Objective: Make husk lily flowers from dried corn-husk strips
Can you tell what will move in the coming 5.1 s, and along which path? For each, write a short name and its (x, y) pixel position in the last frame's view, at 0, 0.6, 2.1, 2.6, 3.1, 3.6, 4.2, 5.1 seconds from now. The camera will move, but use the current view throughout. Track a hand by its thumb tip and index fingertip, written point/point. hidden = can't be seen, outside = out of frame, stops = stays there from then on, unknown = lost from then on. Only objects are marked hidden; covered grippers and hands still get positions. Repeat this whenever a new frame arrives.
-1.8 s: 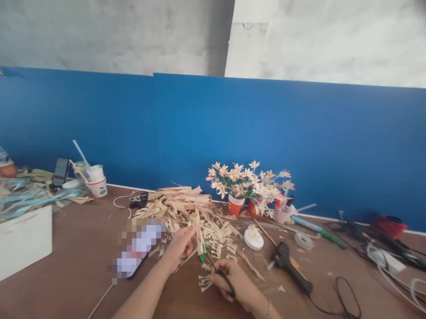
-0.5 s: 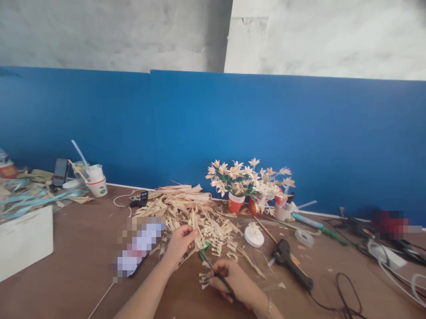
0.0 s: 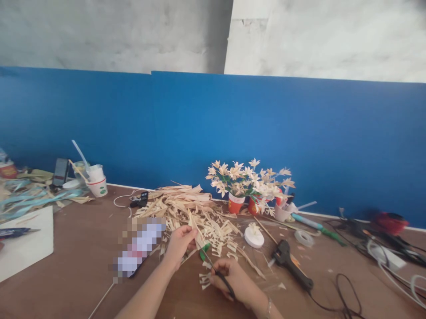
black-handled scissors: (218, 274) (218, 271) (226, 255) (232, 251) (223, 260) (228, 254) (218, 268) (219, 259)
dried corn-husk strip: (196, 232) (196, 232) (197, 234) (204, 243) (203, 238) (212, 247) (195, 230) (197, 236)
left hand: (199, 230)/(197, 235) (199, 229)/(195, 235) (198, 230)/(195, 235) (211, 246)/(211, 247) (204, 233)/(205, 231) (218, 250)/(214, 247) (196, 228)/(194, 239) (204, 233)/(202, 240)
right hand: (206, 280)/(212, 278) (207, 277)/(213, 276) (214, 257)/(218, 255) (220, 252)/(225, 246) (219, 264)/(218, 258) (215, 253)/(222, 246) (206, 269)/(211, 264) (207, 254)/(212, 259)

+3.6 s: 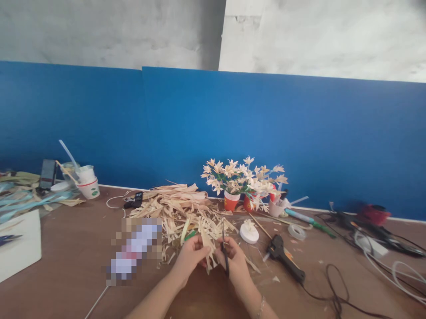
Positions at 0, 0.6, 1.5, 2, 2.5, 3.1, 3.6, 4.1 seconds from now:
black-handled scissors: (224, 251) (214, 265) (215, 257) (225, 249) (226, 247) (215, 262) stops
dried corn-husk strip: (208, 245) (190, 229) (193, 234) (206, 245) (207, 248) (198, 235) stops
left hand: (214, 247)/(211, 245) (191, 227)/(190, 238) (200, 232)/(198, 239) (213, 250)/(212, 251) (209, 238)/(208, 245) (200, 230)/(199, 236) (198, 226)/(197, 238) (197, 225)/(200, 227)
right hand: (211, 251)/(218, 244) (202, 267)/(207, 261) (203, 252)/(209, 257) (212, 253)/(219, 245) (213, 247)/(220, 243) (204, 264)/(207, 265) (203, 262)/(209, 264) (203, 266)/(211, 266)

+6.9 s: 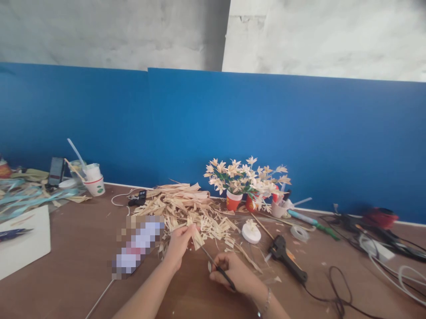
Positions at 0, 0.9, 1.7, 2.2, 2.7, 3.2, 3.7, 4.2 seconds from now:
black-handled scissors: (218, 268) (218, 263) (218, 265) (220, 265) (222, 265) (222, 267) (224, 268) (226, 258)
left hand: (196, 224)/(201, 229) (198, 226)/(198, 228) (198, 228)/(198, 231) (194, 224)/(194, 226) (201, 229)/(199, 238) (204, 233)/(204, 241) (205, 234)/(203, 244) (204, 231)/(203, 239)
right hand: (209, 279)/(213, 274) (209, 270)/(213, 268) (207, 270)/(212, 267) (210, 275)/(214, 271) (215, 276)/(219, 275) (215, 279)/(219, 276) (219, 281)/(221, 278) (216, 265)/(219, 262)

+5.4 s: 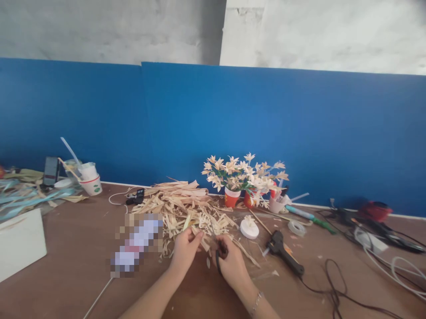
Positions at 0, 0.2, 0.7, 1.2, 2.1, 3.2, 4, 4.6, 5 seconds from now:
black-handled scissors: (220, 251) (220, 249) (228, 244) (220, 248) (213, 261) (215, 255) (216, 255) stops
dried corn-husk strip: (201, 238) (204, 240) (208, 239) (207, 240) (192, 227) (197, 227) (198, 227) stops
left hand: (205, 233)/(203, 236) (209, 236)/(207, 237) (213, 240)/(212, 245) (209, 241)/(207, 247) (192, 227)/(190, 238) (200, 229)/(198, 239) stops
right hand: (214, 253)/(213, 244) (211, 247)/(215, 243) (216, 242)/(222, 236) (209, 248)/(216, 238) (203, 270)/(207, 262) (206, 259)/(207, 259) (207, 257)/(213, 259) (208, 261)/(214, 260) (209, 263)/(215, 263)

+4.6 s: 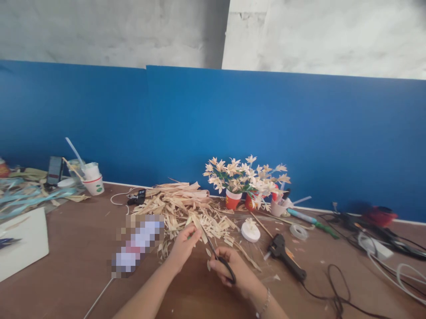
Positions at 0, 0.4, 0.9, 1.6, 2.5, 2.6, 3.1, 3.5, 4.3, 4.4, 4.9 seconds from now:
black-handled scissors: (218, 258) (219, 259) (221, 262) (219, 266) (219, 269) (219, 269) (219, 264) stops
dried corn-husk strip: (200, 229) (201, 231) (202, 233) (196, 232) (196, 233) (196, 233) (194, 230) (192, 228) stops
left hand: (202, 229)/(199, 240) (202, 231)/(198, 243) (203, 232)/(199, 245) (197, 227)/(196, 230) (199, 229)/(195, 234) (199, 228)/(195, 233) (197, 227)/(195, 233) stops
right hand: (209, 263)/(215, 263) (210, 266)/(215, 266) (209, 270)/(216, 266) (209, 277)/(214, 270) (212, 278)/(214, 274) (212, 277)/(215, 273) (211, 274)/(216, 271) (209, 271)/(215, 268) stops

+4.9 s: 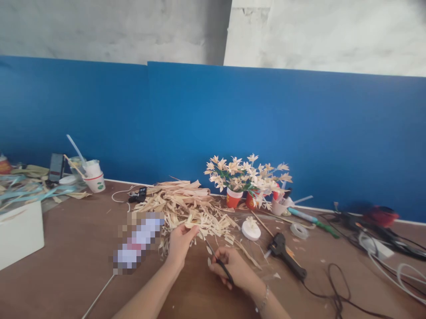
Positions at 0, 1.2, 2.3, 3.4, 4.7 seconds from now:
black-handled scissors: (218, 261) (226, 246) (230, 245) (228, 244) (221, 250)
right hand: (207, 267)/(214, 264) (214, 251)/(220, 246) (216, 242)/(224, 238) (218, 241)/(223, 237) (220, 254)/(216, 244)

